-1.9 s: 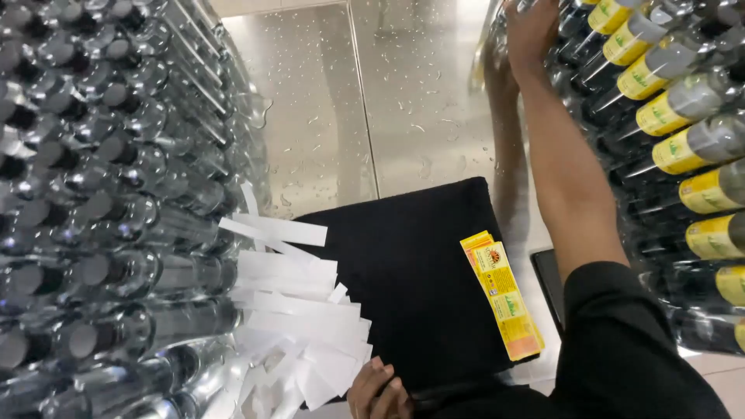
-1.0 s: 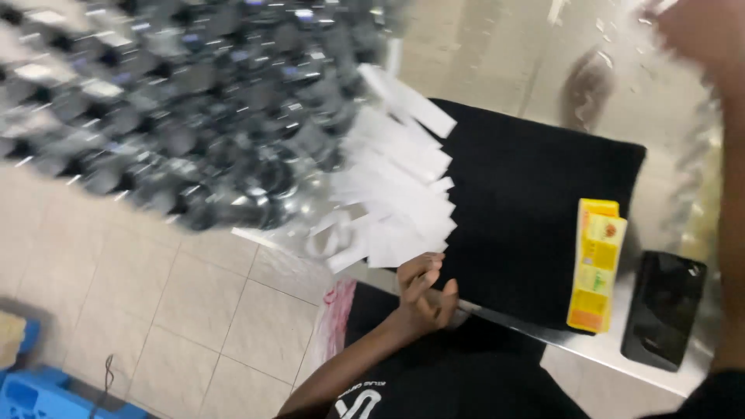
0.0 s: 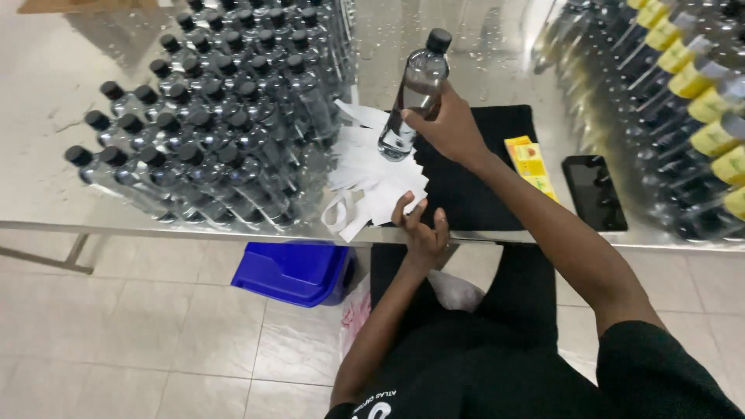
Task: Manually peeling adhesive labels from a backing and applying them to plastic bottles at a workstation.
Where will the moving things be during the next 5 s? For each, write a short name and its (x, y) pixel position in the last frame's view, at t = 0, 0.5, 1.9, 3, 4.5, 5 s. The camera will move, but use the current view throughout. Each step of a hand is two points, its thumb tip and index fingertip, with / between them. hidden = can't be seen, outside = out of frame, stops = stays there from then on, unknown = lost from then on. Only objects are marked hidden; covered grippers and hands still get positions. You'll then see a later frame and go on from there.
clear plastic bottle with black cap: (416, 98) (482, 165) (491, 169) (459, 160) (482, 166) (484, 166)
yellow adhesive label: (534, 172) (534, 172) (534, 172) (534, 172) (534, 172) (529, 189)
left hand: (439, 212)/(426, 203) (455, 189)/(452, 170) (491, 173)/(470, 167) (451, 186)/(444, 167) (467, 183)/(462, 166) (471, 176)/(473, 167)
right hand: (402, 113)/(420, 93) (476, 151)/(483, 149) (501, 178)/(500, 173) (457, 204)/(455, 178) (487, 190)/(498, 167) (527, 216)/(527, 200)

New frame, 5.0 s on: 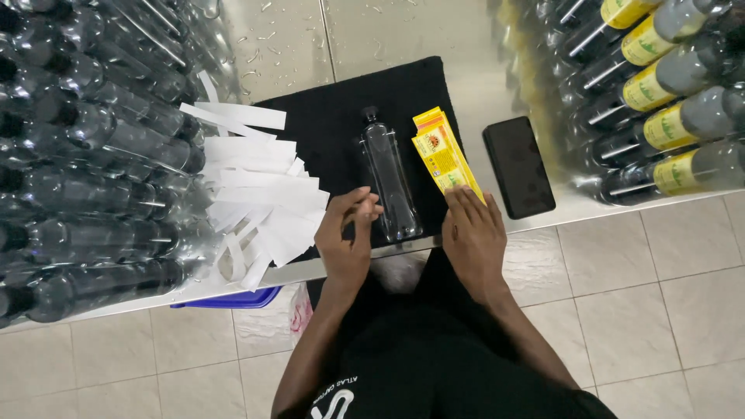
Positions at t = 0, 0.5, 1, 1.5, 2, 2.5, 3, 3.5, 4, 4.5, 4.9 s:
yellow adhesive label: (449, 169) (450, 170) (436, 203) (428, 213) (437, 229) (365, 192) (435, 236) (471, 233) (440, 247) (439, 222) (535, 216)
white label backing paper: hidden hidden (436, 199) (430, 214) (439, 230) (377, 199) (426, 249) (468, 227) (436, 244) (378, 202) (264, 185)
left hand: (367, 202)/(368, 188) (391, 205)/(393, 183) (393, 197)/(400, 179) (402, 212)/(402, 194) (424, 216)/(423, 203) (333, 184)/(320, 163) (429, 236)/(411, 207) (470, 294)/(473, 255) (464, 258)/(462, 221) (352, 180)/(371, 177) (204, 175)/(218, 176)
right hand: (450, 208)/(446, 190) (463, 190)/(464, 186) (454, 207)/(460, 196) (409, 219)/(418, 192) (440, 207)/(440, 201) (443, 273)/(446, 265) (460, 230)/(459, 218) (500, 259)/(506, 253) (454, 247)/(457, 241) (475, 227)/(473, 221) (577, 220)/(564, 208)

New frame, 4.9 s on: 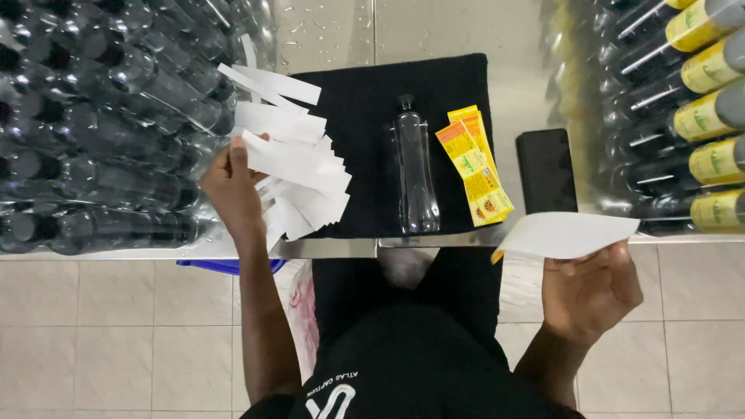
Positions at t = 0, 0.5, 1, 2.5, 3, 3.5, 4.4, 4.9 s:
yellow adhesive label: (566, 235) (490, 217) (373, 165) (424, 175) (421, 160) (422, 158) stops
left hand: (240, 144)/(253, 147) (469, 275)/(457, 212) (365, 197)/(340, 173) (397, 175)/(382, 165) (391, 155)/(385, 144) (392, 154)/(385, 141) (395, 155)/(386, 142) (407, 150)/(393, 135)
right hand: (611, 246)/(600, 232) (520, 224)/(510, 220) (463, 209)/(461, 187) (436, 167)/(456, 164) (431, 155)/(442, 147) (432, 154)/(444, 150) (427, 149)/(438, 151) (438, 152)/(449, 160)

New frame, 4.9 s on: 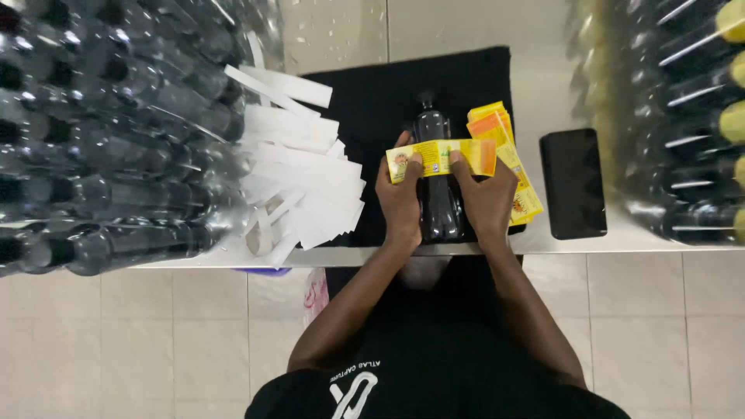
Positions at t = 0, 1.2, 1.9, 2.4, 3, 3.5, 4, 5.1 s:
clear plastic bottle with black cap: (436, 170) (493, 190) (449, 193) (452, 194) (451, 210) (429, 206) (449, 229) (454, 214)
yellow adhesive label: (441, 157) (483, 222) (457, 219) (464, 221) (457, 232) (446, 232) (465, 256) (448, 243)
left hand: (423, 156)/(407, 137) (454, 238)/(453, 217) (429, 227)/(433, 156) (449, 229)/(412, 137) (478, 248)/(422, 144) (460, 233)/(387, 146) (478, 275)/(415, 154) (494, 289)/(472, 191)
right hand: (456, 157)/(467, 163) (447, 229)/(486, 202) (432, 228)/(474, 197) (458, 263)/(472, 212) (501, 233)/(509, 220) (488, 256)/(503, 254) (515, 289)/(542, 223) (451, 280)/(468, 243)

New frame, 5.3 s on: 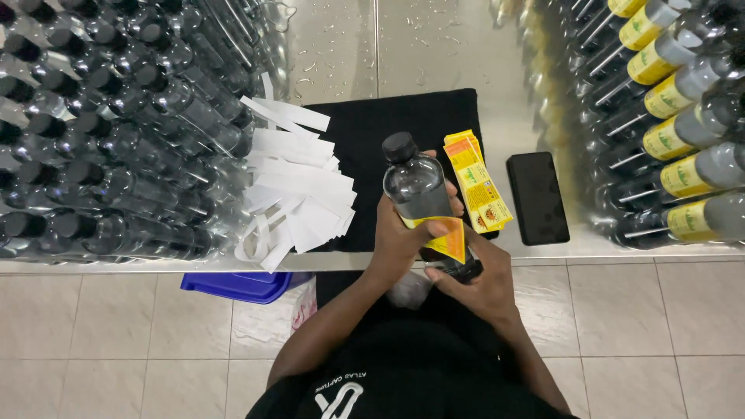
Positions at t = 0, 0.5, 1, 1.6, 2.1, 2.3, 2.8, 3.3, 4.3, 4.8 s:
clear plastic bottle with black cap: (428, 211) (425, 214) (433, 213) (434, 222) (428, 221) (434, 220) (433, 221) (449, 212) outside hidden
yellow adhesive label: (433, 229) (428, 226) (428, 229) (429, 234) (425, 230) (432, 229) (431, 223) (449, 226) hidden hidden
left hand: (451, 233)/(437, 174) (456, 241)/(447, 178) (462, 254)/(440, 185) (449, 250)/(451, 178) (439, 226)/(445, 175) (473, 238)/(448, 175) (468, 225)/(442, 173) (487, 244)/(451, 186) (321, 239)/(290, 242) (382, 222)/(326, 201)
right hand: (428, 270)/(449, 229) (423, 268)/(455, 226) (431, 266)/(470, 228) (436, 262)/(479, 228) (439, 263)/(478, 228) (444, 261)/(482, 229) (445, 260)/(480, 231) (440, 254)/(478, 221) outside unknown

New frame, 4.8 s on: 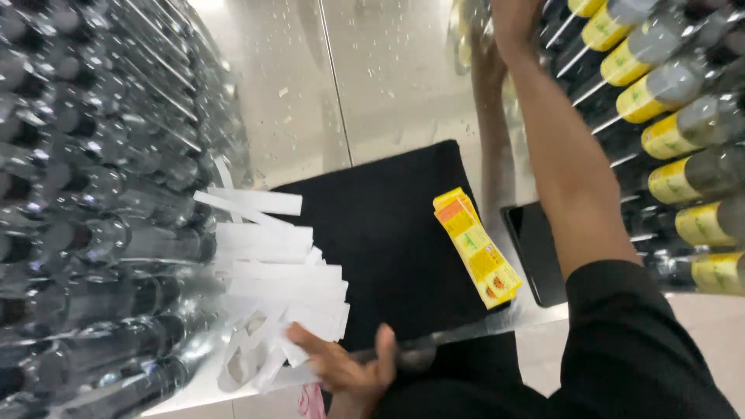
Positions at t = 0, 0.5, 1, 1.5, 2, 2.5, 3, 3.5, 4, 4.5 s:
clear plastic bottle with black cap: hidden hidden hidden (118, 276) (355, 330) (399, 307) (404, 307) (421, 311) stops
yellow adhesive label: (477, 253) (477, 253) (477, 253) (477, 253) (477, 253) (477, 253) (477, 253) (479, 253) (487, 259) (477, 318)
left hand: (382, 330)/(316, 351) (328, 310)/(258, 343) outside outside outside (363, 388)/(276, 389) (396, 320)/(341, 285) (389, 320)/(355, 289) (410, 324)/(394, 292) (447, 318)/(438, 285)

